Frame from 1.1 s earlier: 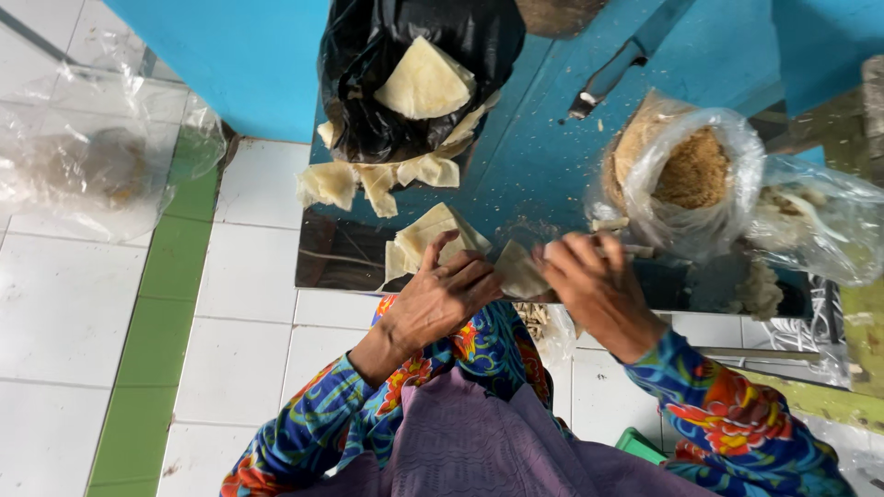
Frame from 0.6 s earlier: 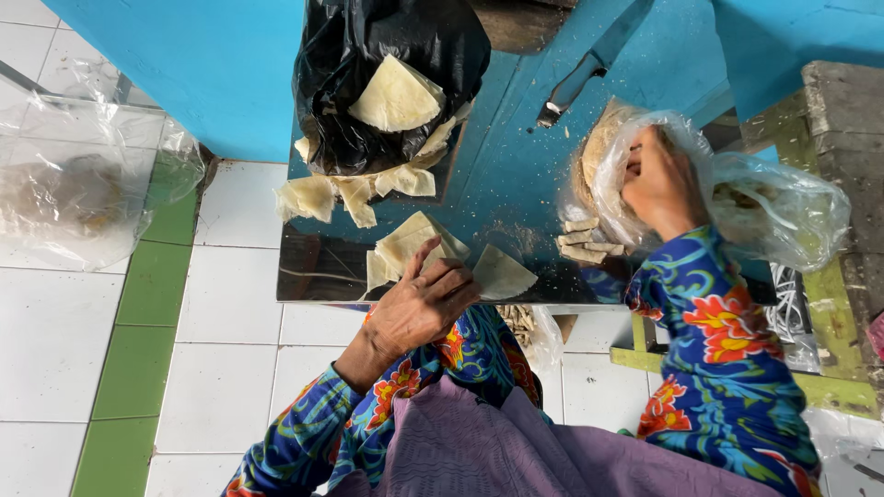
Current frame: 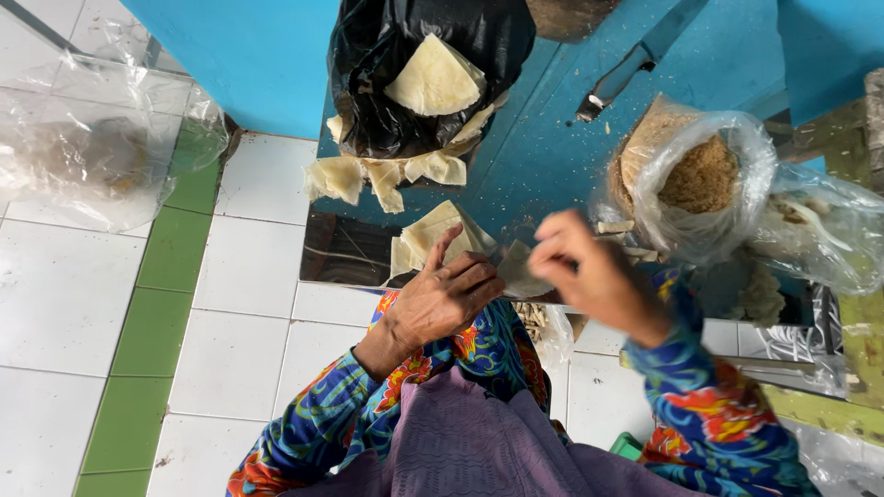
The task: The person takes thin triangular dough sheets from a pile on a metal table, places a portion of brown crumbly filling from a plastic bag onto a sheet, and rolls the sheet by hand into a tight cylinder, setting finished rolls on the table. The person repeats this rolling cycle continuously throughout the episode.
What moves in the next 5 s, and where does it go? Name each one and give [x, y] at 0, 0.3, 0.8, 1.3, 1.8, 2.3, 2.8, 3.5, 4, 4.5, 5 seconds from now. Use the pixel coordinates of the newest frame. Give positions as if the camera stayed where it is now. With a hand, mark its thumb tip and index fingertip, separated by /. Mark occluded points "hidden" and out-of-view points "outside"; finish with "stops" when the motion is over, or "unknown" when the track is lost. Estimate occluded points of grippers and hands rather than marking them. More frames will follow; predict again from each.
thin triangular dough sheet: [519, 271] [520, 269] [522, 268] [521, 265] [517, 256] [517, 257] [520, 254] [519, 259] [519, 245] [585, 216] [585, 216]
thin triangular dough sheet: [441, 229] [441, 229] [441, 229] [441, 229] [441, 229] [441, 229] [441, 229] [441, 229] [444, 234] [448, 240] [520, 218]
left hand: [489, 297]/[500, 287] [490, 294]/[497, 281] [488, 307]/[510, 280] [499, 306]/[518, 284] [510, 290]/[518, 273] [516, 287]/[504, 274] [500, 279]/[507, 258] [497, 292]/[497, 277] [476, 248]/[459, 199] [423, 245]/[426, 213] [429, 236]/[428, 205]
right hand: [543, 266]/[544, 257] [546, 295]/[537, 264] [558, 296]/[544, 277] [547, 296]/[545, 257] [535, 273]/[525, 210] [527, 274]/[521, 205] [538, 270]/[532, 229] [546, 280]/[537, 247] [543, 267]/[538, 203] [479, 282]/[488, 226] [541, 207]/[558, 150]

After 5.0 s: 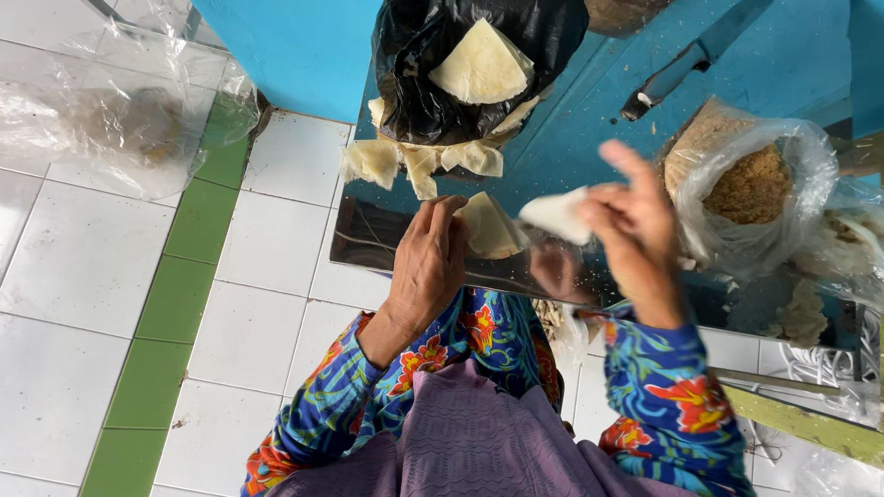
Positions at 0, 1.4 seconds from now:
thin triangular dough sheet: [557, 215] [547, 273]
left hand: [460, 227]/[463, 196] [522, 306]/[532, 282]
right hand: [579, 206]/[602, 148] [598, 274]/[567, 252]

